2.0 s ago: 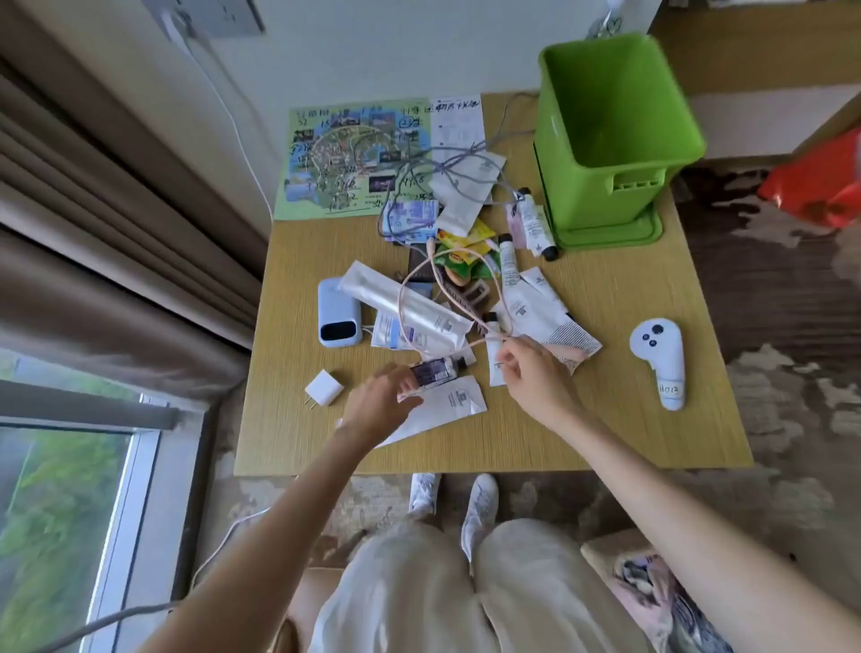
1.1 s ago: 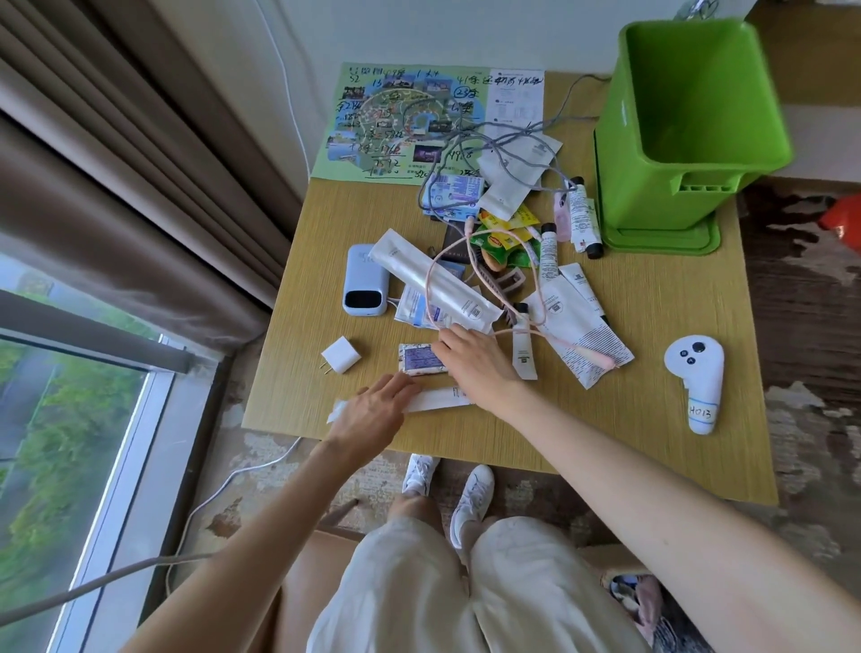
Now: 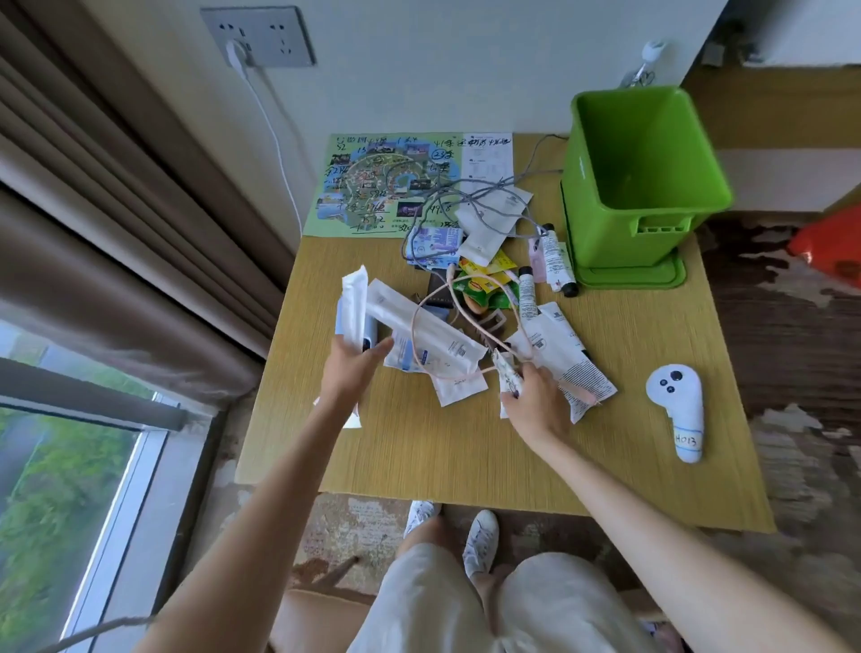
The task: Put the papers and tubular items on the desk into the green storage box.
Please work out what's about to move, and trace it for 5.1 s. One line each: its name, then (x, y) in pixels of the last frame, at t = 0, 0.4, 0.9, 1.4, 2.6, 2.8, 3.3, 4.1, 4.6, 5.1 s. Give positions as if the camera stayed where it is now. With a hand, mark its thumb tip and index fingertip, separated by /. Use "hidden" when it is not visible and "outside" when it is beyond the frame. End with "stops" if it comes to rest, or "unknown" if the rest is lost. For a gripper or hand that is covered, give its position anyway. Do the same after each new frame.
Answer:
long white paper packet: (352, 330) (358, 316) (379, 303) (366, 270) (557, 78) (540, 82) (543, 82) (618, 142) hidden hidden
small purple tissue pack: (507, 373) (503, 381) (528, 386) (548, 327) (691, 153) (633, 151) (605, 237) hidden hidden hidden
wide long white toiletry packet: (424, 330) (422, 324) (431, 325) (401, 293) (581, 131) (563, 133) (565, 125) (641, 191) (630, 195) (630, 195)
white tube with black cap: (507, 393) (510, 397) (513, 402) (545, 367) (682, 124) hidden hidden hidden hidden hidden
left hand: (389, 337)/(371, 357) (377, 337)/(380, 340) (400, 318)/(391, 320) (376, 287)/(376, 298) (570, 92)/(563, 109) (547, 104)/(548, 115) (555, 93)/(545, 112) (622, 166)/(610, 170) (620, 208)/(585, 177) (647, 131)/(646, 135)
right hand: (507, 393)/(517, 378) (508, 401)/(521, 391) (527, 425)/(533, 413) (515, 355)/(521, 338) (664, 128)/(680, 132) (634, 176)/(642, 159) (632, 238)/(616, 240) (708, 165)/(717, 140) (709, 167)/(716, 144) (718, 171)/(725, 134)

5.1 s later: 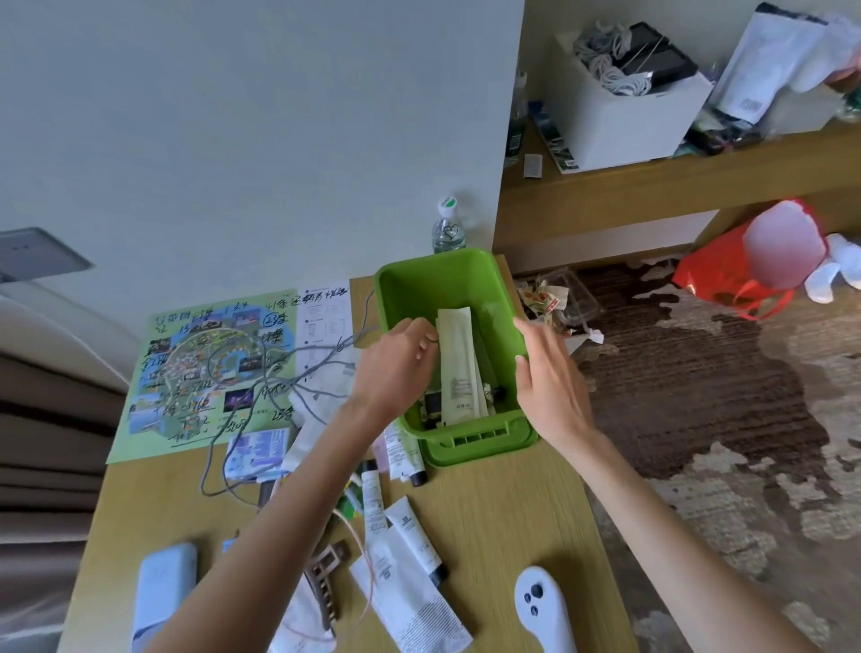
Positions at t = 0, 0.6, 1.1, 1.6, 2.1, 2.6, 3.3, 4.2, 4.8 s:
white tube with black cap: (417, 539) (404, 525) (444, 489) (424, 463) (419, 468) (441, 479) (482, 499) (444, 419) (458, 378)
white tube with black cap: (373, 498) (373, 498) (369, 486) (359, 476) (343, 444) hidden hidden (312, 431) (304, 369)
white tube with black cap: (413, 458) (413, 458) (413, 458) (413, 458) (406, 446) (418, 478) (455, 498) (403, 439) (430, 364)
white tube with black cap: (396, 451) (396, 451) (396, 451) (396, 451) (396, 451) (401, 422) (402, 414) (338, 405) (332, 349)
left hand: (431, 338)/(436, 334) (362, 554)/(372, 551) (375, 506)/(347, 475) (375, 465)/(355, 500) (352, 454)/(343, 465) (411, 443)/(380, 417) (407, 427)/(389, 431) (338, 446)/(327, 456) (330, 370)/(330, 382)
right hand: (521, 357)/(518, 318) (412, 548)/(416, 530) (443, 511)/(441, 488) (413, 481)/(417, 452) (408, 481)/(428, 467) (428, 494)/(445, 478) (475, 528)/(486, 523) (397, 444)/(401, 432) (438, 367)/(435, 367)

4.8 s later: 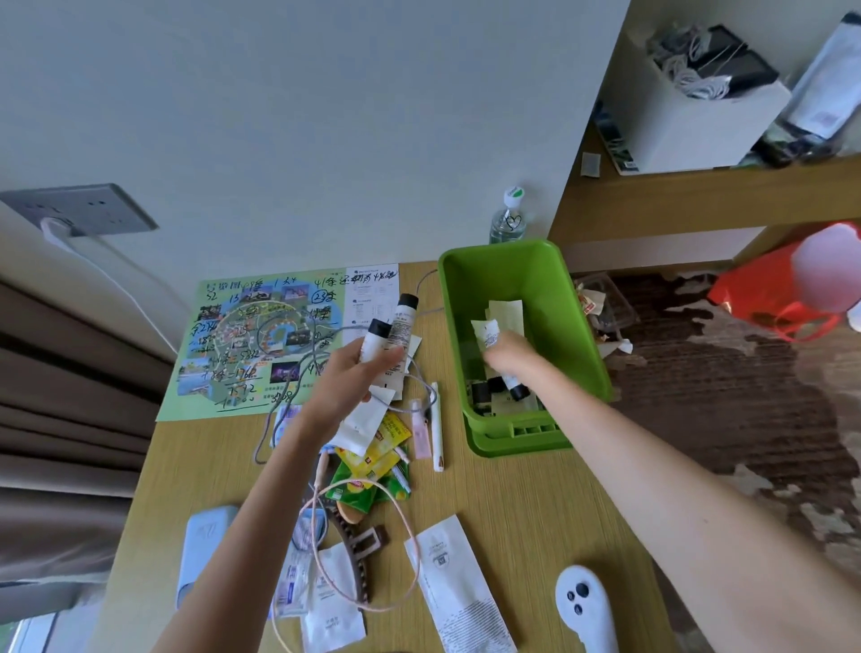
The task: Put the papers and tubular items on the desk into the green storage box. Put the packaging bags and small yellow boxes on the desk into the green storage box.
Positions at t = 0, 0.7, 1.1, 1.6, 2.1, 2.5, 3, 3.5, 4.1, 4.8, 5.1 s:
white tube with black cap: (373, 343) (461, 342) (499, 341) (497, 358) stops
white tube with black cap: (486, 353) hidden hidden (480, 372) (480, 372) (480, 372) (480, 372) (480, 372) hidden hidden hidden
white tube with black cap: (401, 327) (511, 312) (514, 338) stops
white pouch with dotted pattern: (459, 590) (459, 590) (459, 590) (459, 590) (459, 590) (471, 598) (481, 567) (457, 499) (463, 484) (394, 504) (342, 548)
slim white toiletry packet: (363, 420) (363, 420) (363, 420) (363, 420) (363, 420) (363, 420) (363, 420) (363, 420) (380, 370) (282, 462) (179, 508)
left hand: (399, 347)/(394, 359) (514, 325)/(500, 328) (501, 358)/(486, 340) (495, 330)/(497, 323) (449, 559)/(466, 526) (442, 585)/(470, 529) (458, 555)/(460, 533) (397, 434)/(393, 431) (387, 411)/(357, 386) (268, 477)/(272, 491) (186, 528)/(204, 523)
right hand: (492, 356)/(490, 357) (575, 338)/(583, 303) (580, 348)/(590, 308) (581, 358)/(591, 321) (563, 501)/(556, 476) (524, 560)/(514, 547) (478, 564)/(514, 579) (460, 530)/(476, 522) (449, 499)/(452, 495) (367, 522)/(399, 525) (320, 566)/(326, 553)

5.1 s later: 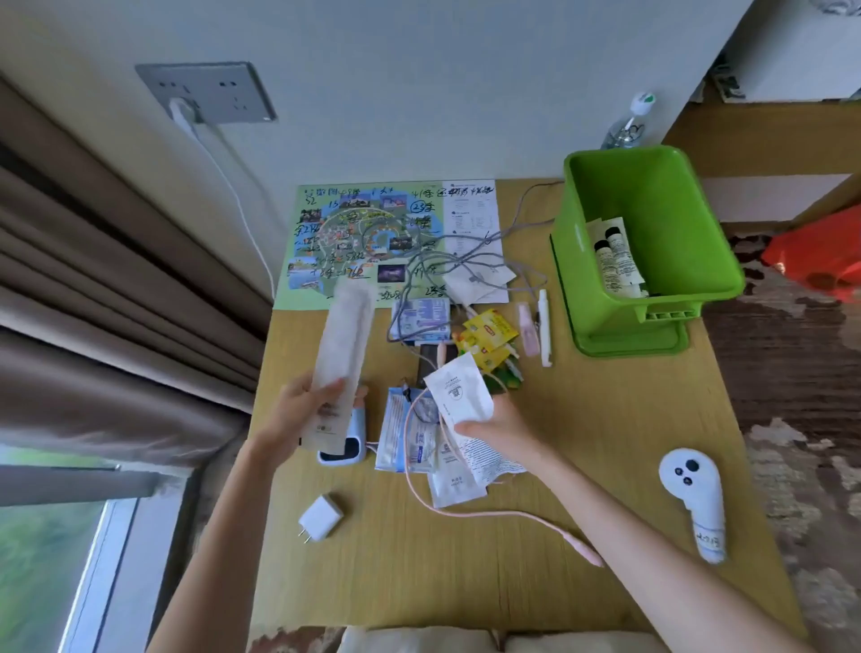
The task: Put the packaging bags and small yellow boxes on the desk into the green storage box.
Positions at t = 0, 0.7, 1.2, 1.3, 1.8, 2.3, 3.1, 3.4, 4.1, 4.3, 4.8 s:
white pouch with dotted pattern: (471, 417) (454, 434) (456, 442) (456, 443) (467, 428) (533, 313) (625, 237) (609, 244) stops
slim white toiletry packet: (339, 364) (338, 370) (398, 370) (399, 370) (383, 357) (405, 248) (517, 148) (542, 141) (631, 188) (648, 197) (655, 241)
small white sachet: (455, 477) (455, 477) (439, 487) (437, 488) (449, 457) (502, 338) (598, 252) hidden hidden hidden hidden
blue and white mask packet: (408, 431) (408, 431) (415, 432) (417, 432) (388, 432) (439, 332) (549, 226) (579, 216) (644, 258) (655, 260) (646, 268)
left hand: (346, 381)/(354, 382) (336, 425)/(346, 417) (400, 429)/(382, 422) (403, 431)/(382, 422) (368, 418)/(369, 414) (430, 318)/(419, 319) (547, 205)/(539, 211) (576, 191)/(569, 189) (640, 235)/(633, 237) (646, 229)/(641, 252) (669, 250)/(648, 239)
right hand: (455, 428)/(456, 420) (450, 443)/(465, 447) (437, 460)/(473, 438) (439, 462)/(478, 438) (455, 448)/(465, 433) (505, 334)/(530, 314) (618, 230)/(646, 230) (651, 226)/(651, 217) (710, 255)/(728, 210) stops

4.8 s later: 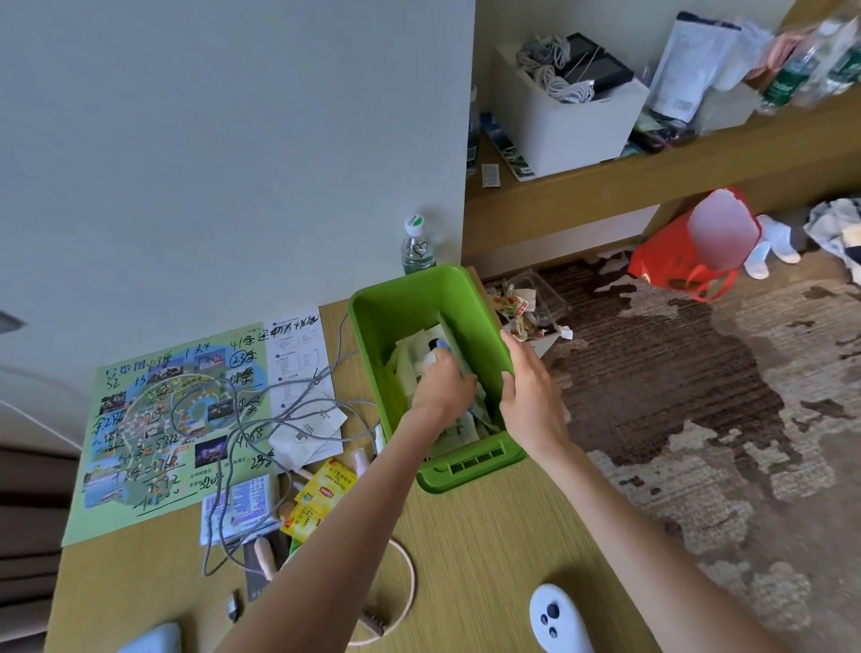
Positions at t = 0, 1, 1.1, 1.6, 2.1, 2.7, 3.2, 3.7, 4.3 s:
slim white toiletry packet: (460, 361) (460, 380) stops
yellow tea bag packet: (327, 486) (327, 486) (327, 486) (306, 512) (342, 502) (355, 554) (367, 505) (348, 525) (339, 530)
yellow tea bag packet: (305, 520) (305, 520) (305, 520) (305, 520) (313, 506) (288, 529) (314, 555) (291, 533) (238, 501)
green tea bag packet: (312, 561) (312, 561) (312, 561) (312, 561) (312, 561) (312, 561) (318, 567) (307, 541) (247, 476)
left hand: (467, 375)/(450, 363) (284, 480)/(279, 466) (293, 489)/(283, 465) (267, 495)/(273, 480) (325, 519)/(297, 473) (274, 519)/(271, 517) (327, 559)/(319, 507) (304, 532)/(286, 515) (234, 497)/(220, 486)
right hand: (506, 373)/(506, 329) (328, 483)/(309, 468) (331, 501)/(315, 474) (336, 494)/(306, 481) (352, 503)/(360, 509) (359, 566)/(369, 546) (374, 516)/(365, 508) (351, 529)/(345, 513) (351, 541)/(339, 498)

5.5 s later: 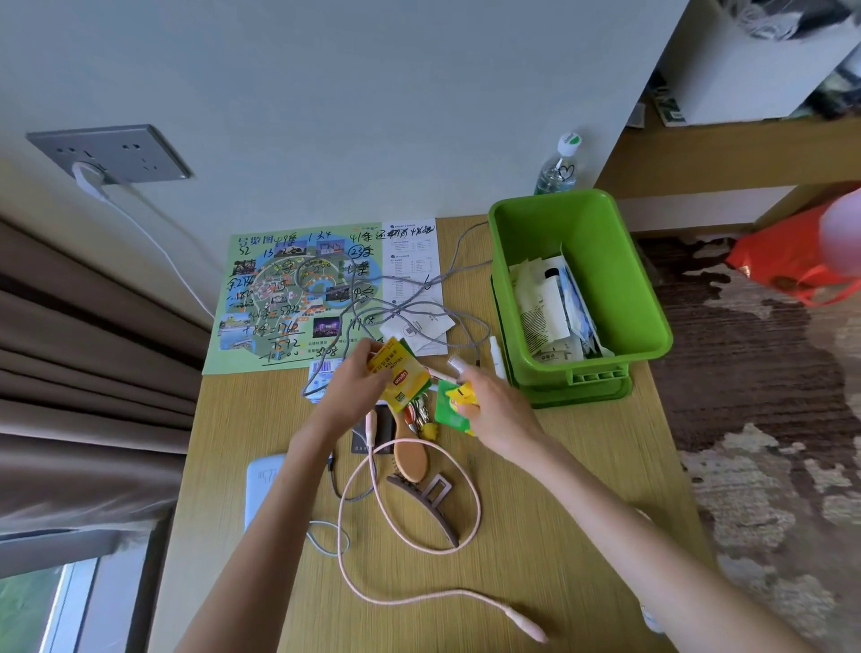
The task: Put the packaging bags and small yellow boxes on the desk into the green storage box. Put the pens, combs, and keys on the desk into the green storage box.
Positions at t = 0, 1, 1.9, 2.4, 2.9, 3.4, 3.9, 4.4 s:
yellow tea bag packet: (400, 374) (576, 314) (566, 355) stops
green tea bag packet: (408, 350) (578, 310) hidden hidden hidden hidden hidden hidden
small square white sachet: (416, 327) (416, 327) (416, 327) (416, 327) (430, 326) (434, 334) (413, 321) (405, 345)
white marker pen: (498, 358) (498, 358) (498, 358) (495, 350) (493, 343) (491, 338) (475, 362) (471, 346)
left hand: (386, 372)/(387, 358) (571, 310)/(571, 298) (575, 328)/(576, 318) (406, 331)/(407, 320) (426, 357)/(411, 315) (418, 351)/(417, 337) (404, 333)/(396, 337) (406, 345)/(398, 334)
right hand: (458, 402)/(457, 377) (634, 324)/(631, 294) (649, 338)/(638, 307) (479, 352)/(465, 331) (452, 348)/(447, 332) (466, 379)/(475, 349) (482, 378)/(484, 356) (462, 353)/(474, 357)

